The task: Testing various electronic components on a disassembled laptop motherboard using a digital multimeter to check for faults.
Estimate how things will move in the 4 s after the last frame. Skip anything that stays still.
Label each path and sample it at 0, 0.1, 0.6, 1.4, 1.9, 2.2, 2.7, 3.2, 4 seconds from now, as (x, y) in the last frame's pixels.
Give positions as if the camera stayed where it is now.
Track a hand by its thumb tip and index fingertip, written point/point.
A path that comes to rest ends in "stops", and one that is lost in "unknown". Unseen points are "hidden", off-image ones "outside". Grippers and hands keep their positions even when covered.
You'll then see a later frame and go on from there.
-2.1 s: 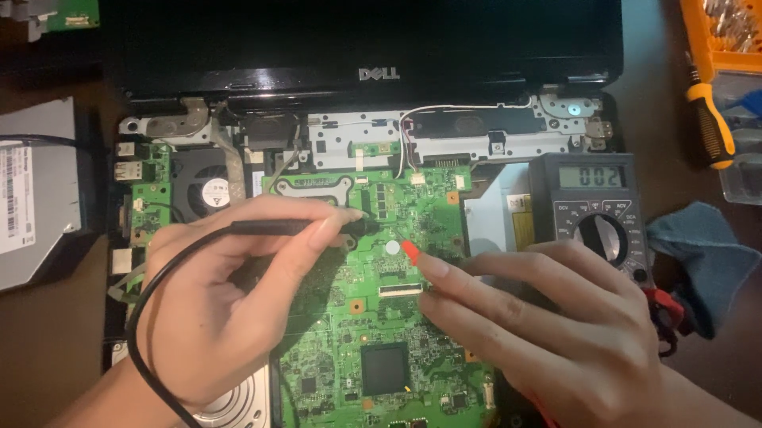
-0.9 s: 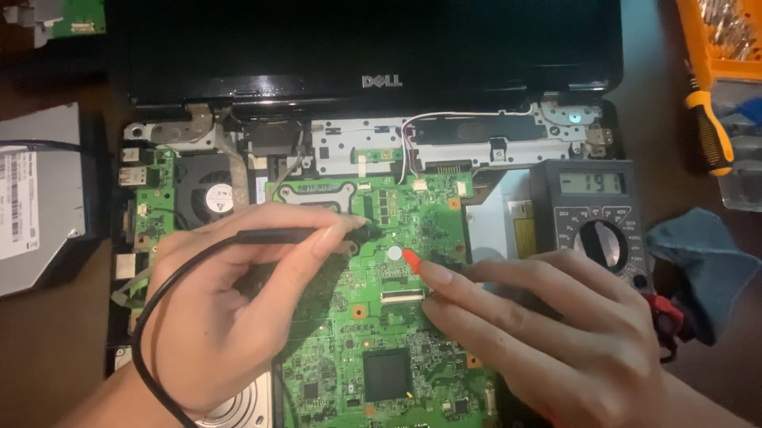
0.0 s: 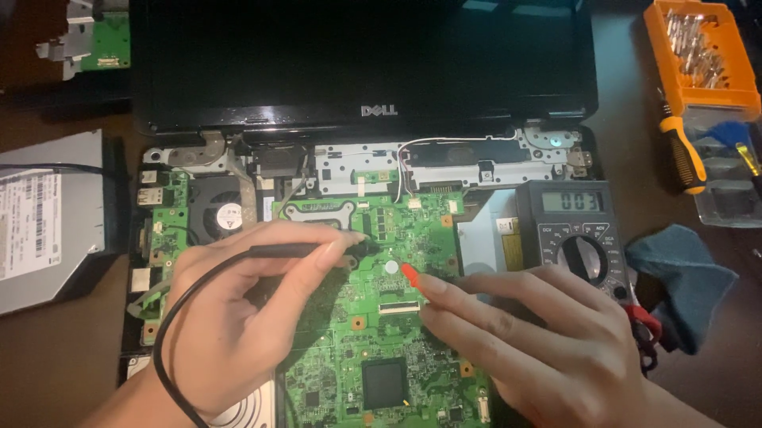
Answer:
black multimeter probe: (302, 250) (302, 249) (301, 250) (284, 239) (289, 244) stops
red multimeter probe: (412, 276) (412, 276) (411, 277) (403, 285) (401, 288) (401, 288) (401, 288) (405, 276) (405, 275)
left hand: (335, 258)/(341, 243) (335, 257)/(341, 240) (332, 255)/(338, 244) (309, 245)/(316, 245) (322, 257)/(317, 259) (323, 259)/(324, 254) (321, 256)/(323, 254) (324, 259)/(336, 239) (326, 258)/(333, 256)
right hand: (453, 339)/(433, 316) (456, 338)/(431, 313) (471, 331)/(431, 308) (447, 348)/(424, 328) (446, 349)/(425, 328) (443, 349)/(423, 326) (446, 345)/(422, 324) (445, 342)/(428, 310) (450, 336)/(426, 311)

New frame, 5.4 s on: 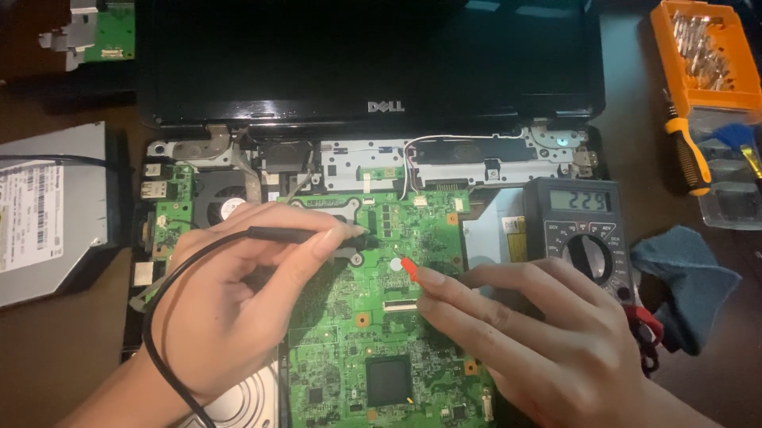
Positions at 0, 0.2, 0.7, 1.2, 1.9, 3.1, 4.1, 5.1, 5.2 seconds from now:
black multimeter probe: (301, 235) (300, 236) (297, 232) (285, 225) (308, 239) (322, 283) (345, 338) (319, 303) (319, 301)
red multimeter probe: (412, 270) (412, 270) (412, 272) (440, 278) (437, 254) (424, 265) stops
left hand: (332, 252)/(342, 247) (331, 249)/(342, 244) (325, 246)/(335, 241) (318, 233)/(329, 220) (339, 252)/(352, 231) (365, 281)/(378, 245) (374, 297)/(384, 266) (367, 298)/(380, 258) (370, 295)/(379, 254)
right hand: (466, 324)/(433, 297) (462, 328)/(432, 301) (469, 332)/(435, 305) (457, 329)/(453, 293) (449, 321)/(443, 279) (455, 335)/(430, 285) (460, 347)/(430, 283) (452, 326)/(435, 283) (448, 327)/(433, 282)

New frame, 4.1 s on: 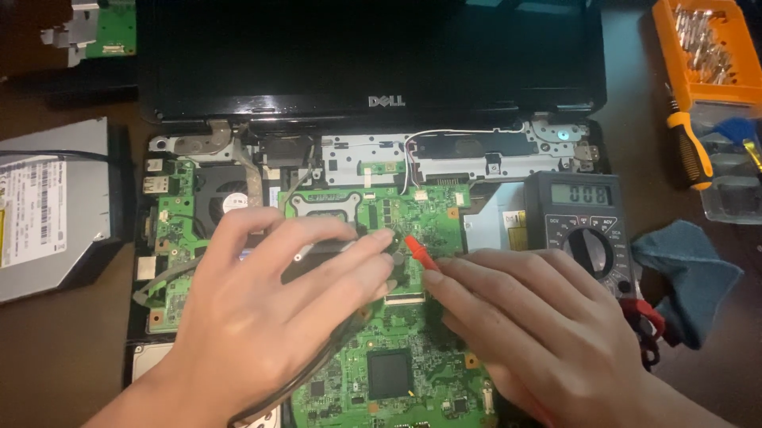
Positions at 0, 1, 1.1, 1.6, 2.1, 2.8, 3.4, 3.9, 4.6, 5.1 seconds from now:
black multimeter probe: (345, 331) (319, 296) (319, 294) (319, 289) (319, 287) (320, 288) (317, 292) (321, 269) (320, 265) (322, 274)
red multimeter probe: (424, 257) (425, 255) (425, 254) (423, 255) (423, 255) (425, 256) (424, 257) (425, 260) (423, 260) (445, 271)
left hand: (374, 291)/(383, 259) (367, 291)/(379, 251) (370, 288)/(379, 247) (366, 286)/(379, 242) (365, 288)/(376, 245) (364, 283)/(373, 243) (361, 290)/(373, 250) (361, 280)/(369, 244) (357, 277)/(366, 241) (360, 290)/(379, 261)
right hand: (460, 339)/(430, 277) (452, 319)/(435, 276) (448, 320)/(432, 275) (450, 323)/(433, 276) (453, 319)/(435, 278) (451, 323)/(433, 276) (453, 321)/(436, 281) (454, 319)/(438, 279) (452, 320)/(437, 282) (469, 322)/(465, 301)

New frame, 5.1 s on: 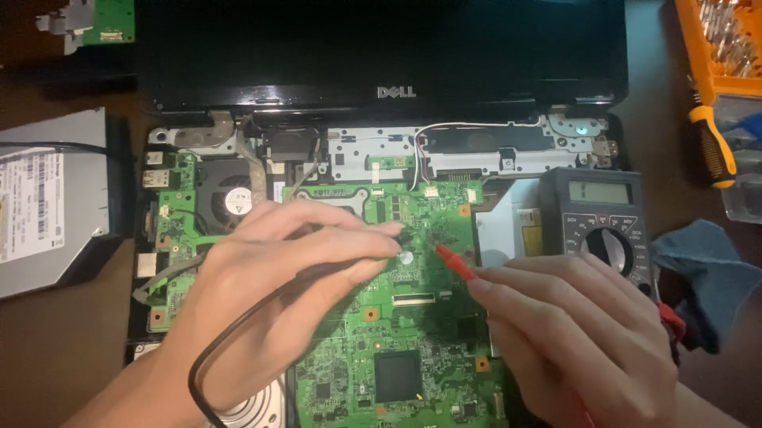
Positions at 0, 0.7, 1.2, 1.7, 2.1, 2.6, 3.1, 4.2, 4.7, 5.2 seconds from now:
black multimeter probe: (336, 266) (339, 262) (339, 259) (340, 258) (341, 255) (348, 267) (342, 260) (342, 256) stops
left hand: (374, 284)/(393, 254) (372, 272)/(388, 239) (374, 265)/(389, 237) (372, 265)/(387, 237) (370, 265)/(389, 237) (373, 282)/(399, 245) (374, 270)/(393, 238) (369, 268)/(393, 241) stops
right hand: (483, 317)/(479, 296) (476, 321)/(468, 282) (477, 321)/(469, 282) (481, 326)/(469, 281) (480, 327)/(467, 276) (502, 321)/(490, 296) (491, 343)/(469, 288) (478, 331)/(467, 286) stops

